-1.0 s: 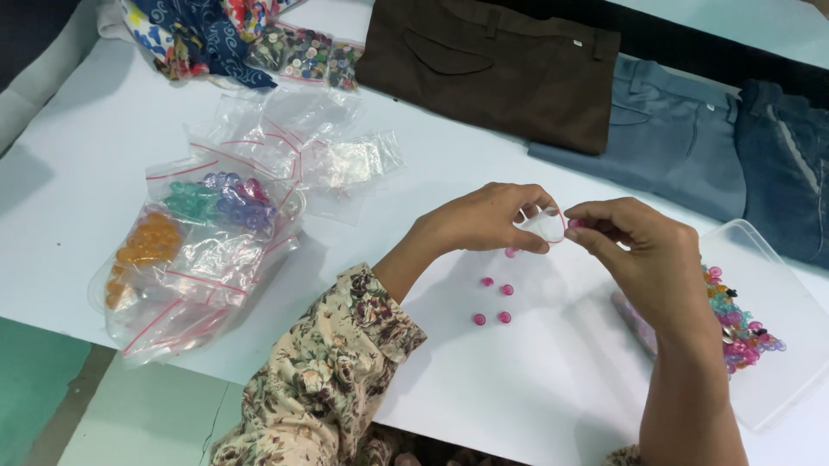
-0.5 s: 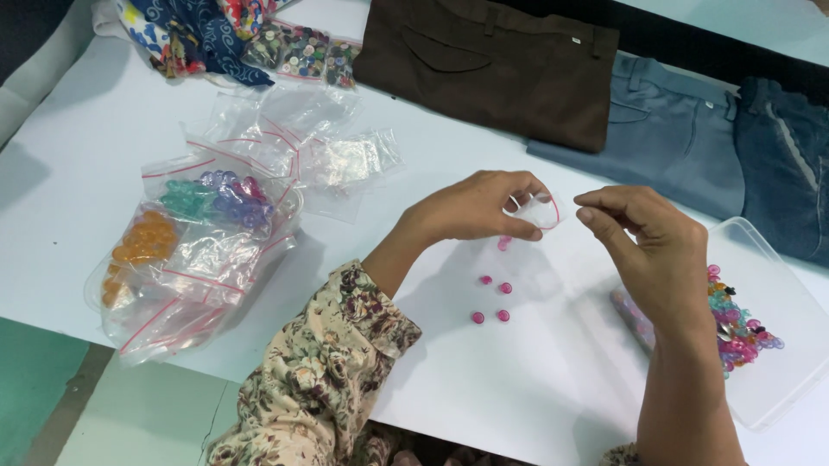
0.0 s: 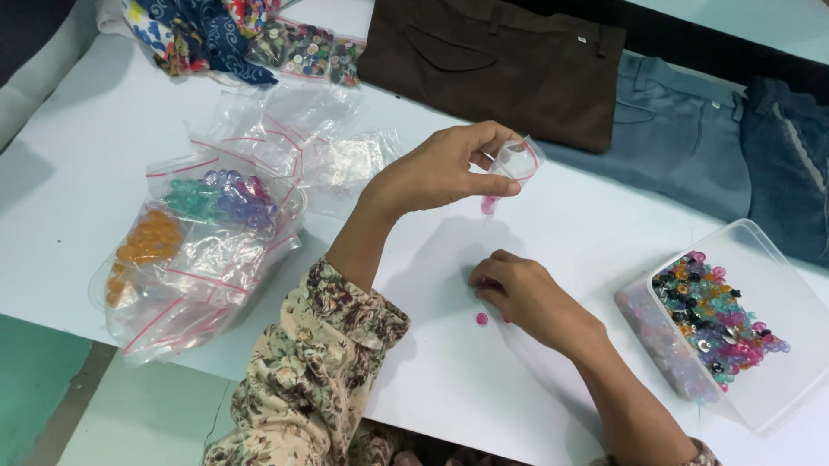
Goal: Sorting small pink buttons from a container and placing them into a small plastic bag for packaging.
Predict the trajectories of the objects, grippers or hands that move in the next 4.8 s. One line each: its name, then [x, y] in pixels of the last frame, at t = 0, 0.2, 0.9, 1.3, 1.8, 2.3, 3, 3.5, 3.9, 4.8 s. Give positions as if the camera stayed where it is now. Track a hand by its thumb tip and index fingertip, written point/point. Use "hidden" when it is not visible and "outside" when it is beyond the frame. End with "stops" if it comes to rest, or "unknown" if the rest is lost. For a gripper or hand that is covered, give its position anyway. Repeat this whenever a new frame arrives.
small clear zip bag with red seal: [508, 175] [513, 183] [538, 237] [515, 183] [510, 180] [548, 252] [540, 220] [524, 208] [541, 196] [553, 190]
small pink button: [482, 318] [482, 318] [482, 318] [482, 318] [473, 345] hidden hidden hidden hidden hidden
left hand: [522, 192]/[521, 148] [524, 201]/[522, 159] [551, 256]/[558, 221] [522, 203]/[535, 161] [515, 199]/[529, 157] [558, 270]/[571, 237] [542, 214]/[576, 195] [530, 201]/[553, 181] [531, 219]/[529, 208] [526, 216]/[524, 206]
right hand: [483, 298]/[475, 286] [491, 288]/[484, 278] [578, 238]/[574, 216] [559, 262]/[551, 244] [469, 346]/[471, 358] [591, 260]/[591, 245] [617, 211]/[620, 192] [519, 223]/[524, 219] [534, 210]/[539, 213] [546, 204]/[541, 220]

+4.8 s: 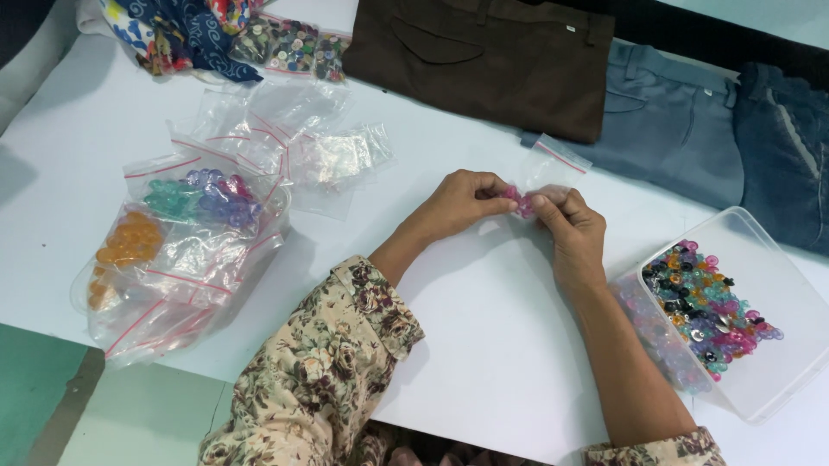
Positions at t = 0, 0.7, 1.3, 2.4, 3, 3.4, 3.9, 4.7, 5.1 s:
small clear zip bag with red seal: [541, 180] [539, 183] [540, 192] [530, 194] [530, 193] [539, 191] [537, 202] [535, 212] [531, 207]
left hand: [515, 207]/[514, 197] [525, 206]/[521, 199] [523, 199]/[522, 184] [523, 202]/[518, 201] [521, 204]/[518, 205] [526, 204]/[523, 204] [533, 225]/[521, 222] [533, 208]/[528, 202] [538, 199]/[538, 190]

